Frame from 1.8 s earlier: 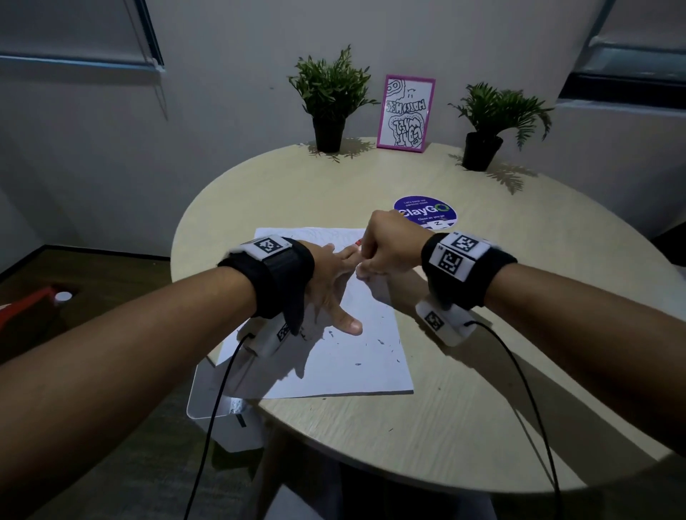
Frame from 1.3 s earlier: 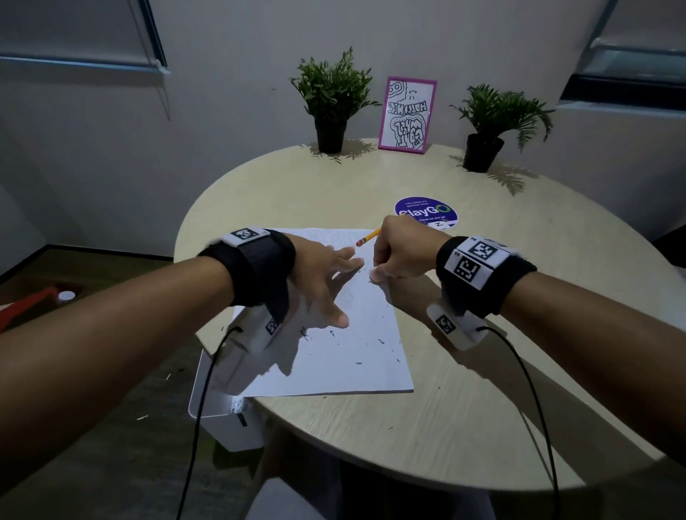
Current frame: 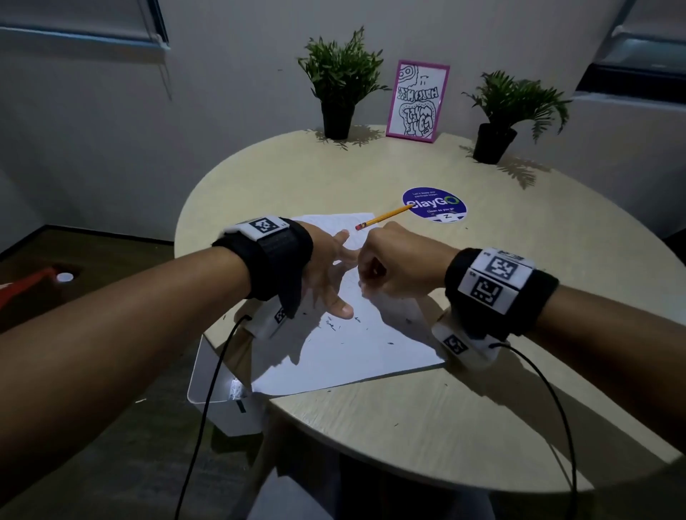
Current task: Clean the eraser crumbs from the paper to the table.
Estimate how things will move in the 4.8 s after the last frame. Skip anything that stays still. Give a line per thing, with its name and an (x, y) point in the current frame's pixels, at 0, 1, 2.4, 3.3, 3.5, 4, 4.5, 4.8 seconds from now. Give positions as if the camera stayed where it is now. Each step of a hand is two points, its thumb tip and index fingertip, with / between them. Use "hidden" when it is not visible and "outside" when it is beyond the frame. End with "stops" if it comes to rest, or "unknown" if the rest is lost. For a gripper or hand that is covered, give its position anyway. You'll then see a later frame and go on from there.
left hand: (337, 312)/(353, 250) (372, 306)/(372, 252) (372, 310)/(362, 276) (380, 318)/(364, 272) (378, 316)/(368, 254) (367, 309)/(354, 267) (380, 316)/(371, 256) (374, 315)/(356, 267)
right hand: (365, 287)/(367, 288) (366, 289)/(368, 290) (367, 289)/(366, 292) (362, 282)/(370, 282) (367, 268)/(372, 261) (361, 287)/(374, 285) (360, 275)/(374, 268) (363, 282)/(376, 277)

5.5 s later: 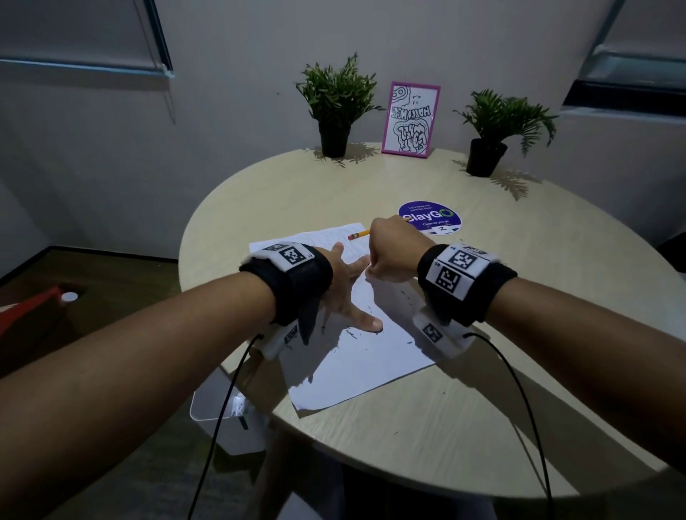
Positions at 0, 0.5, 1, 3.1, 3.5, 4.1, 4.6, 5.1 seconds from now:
white sheet of paper: (350, 312) (362, 313) (362, 313) (369, 311) stops
left hand: (381, 325)/(369, 253) (353, 322)/(358, 266) (350, 317)/(370, 258) (340, 319)/(338, 286) (340, 311)/(343, 279) (361, 330)/(370, 260) (360, 323)/(368, 272) (360, 320)/(345, 292)
right hand: (367, 274)/(379, 256) (384, 277)/(391, 272) (379, 277)/(388, 267) (356, 296)/(362, 293) (356, 303)/(364, 299) (375, 271)/(388, 261) (371, 275)/(383, 271) (356, 295)/(370, 292)

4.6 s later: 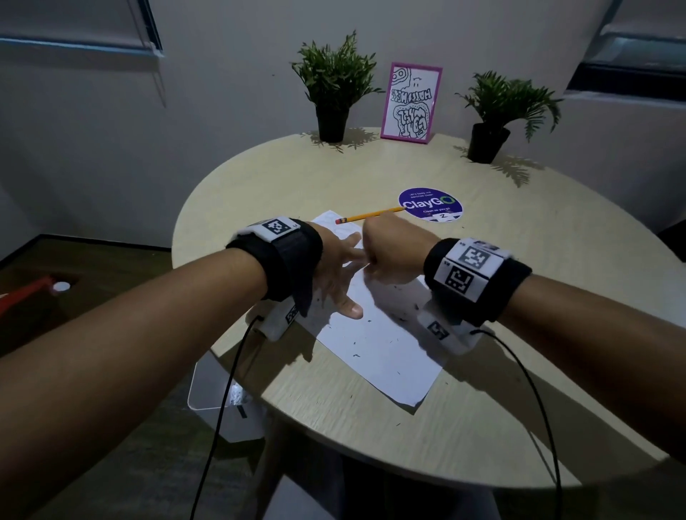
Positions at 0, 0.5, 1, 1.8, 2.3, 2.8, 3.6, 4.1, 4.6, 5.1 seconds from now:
small white eraser: hidden hidden hidden hidden hidden (378, 280) (392, 263) (399, 275) (383, 281) (364, 288)
left hand: (360, 312)/(368, 261) (360, 309)/(345, 281) (356, 312)/(368, 255) (358, 311)/(367, 243) (358, 316)/(368, 241) (359, 320)/(367, 247) (347, 327)/(370, 255) (367, 314)/(369, 250) (366, 314)/(367, 242) (366, 315)/(373, 250)
right hand: (371, 264)/(383, 259) (356, 284)/(371, 281) (369, 273)/(382, 262) (366, 272)/(383, 264) (372, 270)/(386, 269) (419, 314)/(429, 273) (414, 304)/(389, 257) (395, 273)/(409, 256) (373, 256)/(373, 260) (368, 287)/(368, 285)

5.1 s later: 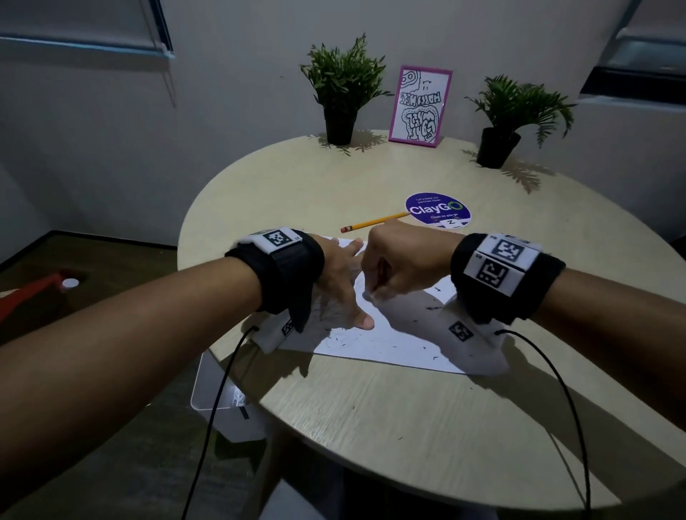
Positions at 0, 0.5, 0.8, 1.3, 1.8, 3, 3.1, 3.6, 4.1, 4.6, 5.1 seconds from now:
white sheet of paper: (379, 305) (380, 305) (378, 306) (379, 307) (380, 306) (359, 285) stops
left hand: (370, 323)/(379, 256) (371, 323)/(374, 254) (371, 323)/(374, 256) (371, 325)/(372, 269) (368, 326)/(375, 272) (365, 305)/(356, 249) (362, 307)/(354, 249) (358, 315)/(365, 260) (353, 325)/(350, 292) (359, 320)/(367, 251) (359, 323)/(366, 265)
right hand: (373, 294)/(373, 293) (376, 295)/(374, 293) (374, 281)/(376, 280) (370, 301)/(375, 300) (372, 301)/(375, 299) (378, 271)/(382, 267) (375, 277)/(382, 275) (368, 280)/(376, 279) (359, 297)/(362, 294) (373, 274)/(379, 273) (364, 286)/(369, 286)

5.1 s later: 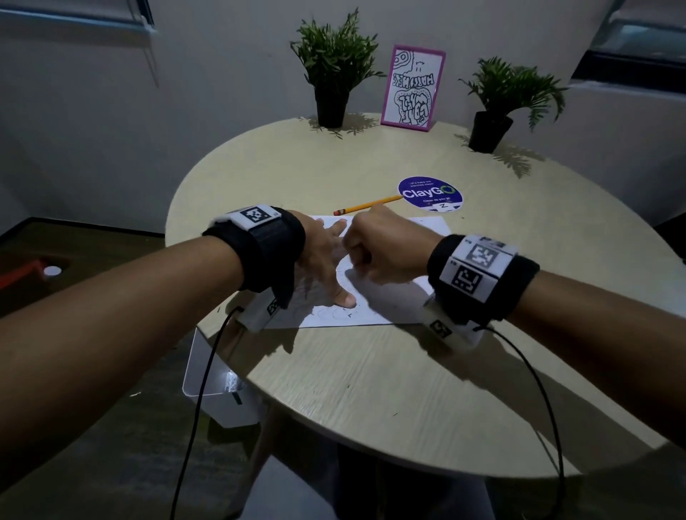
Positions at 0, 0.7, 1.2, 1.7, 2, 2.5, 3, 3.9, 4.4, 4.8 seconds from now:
white sheet of paper: (354, 271) (371, 298) (374, 312) stops
left hand: (352, 304)/(359, 248) (348, 321)/(370, 254) (366, 309)/(367, 242) (360, 319)/(365, 273) (362, 319)/(370, 247) (360, 322)/(359, 268) (361, 319)/(361, 262) (363, 323)/(369, 244) (359, 322)/(358, 270) (360, 326)/(369, 246)
right hand: (358, 268)/(363, 268) (381, 268)/(378, 273) (384, 266)/(390, 264) (371, 278)/(373, 282) (371, 256)/(378, 258) (360, 280)/(366, 280) (360, 275)/(367, 272) (373, 256)/(378, 258) (362, 271)/(362, 273) (370, 256)/(374, 256)

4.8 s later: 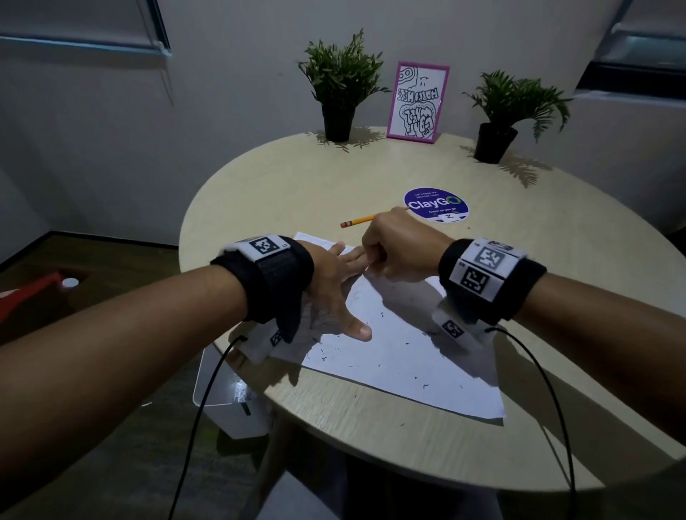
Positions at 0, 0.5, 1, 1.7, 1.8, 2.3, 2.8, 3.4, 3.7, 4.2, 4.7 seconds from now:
white sheet of paper: (379, 326) (379, 326) (387, 333) (314, 333) (314, 329) (310, 315) stops
left hand: (367, 336)/(375, 257) (367, 335)/(377, 257) (354, 331)/(369, 249) (365, 305)/(375, 260) (392, 315)/(383, 274) (406, 329)/(394, 280) (381, 338)/(386, 307) (379, 343)/(403, 268) (380, 342)/(394, 286) (380, 344)/(402, 273) (377, 346)/(385, 294)
right hand: (376, 267)/(381, 267) (372, 297)/(381, 295) (433, 288)/(428, 307) (409, 328)/(407, 339) (404, 292)/(404, 285) (393, 296)/(395, 292) (389, 313)/(394, 311) (401, 288)/(408, 282) (392, 306)/(400, 302) (399, 281)/(402, 278) (387, 294)/(394, 297)

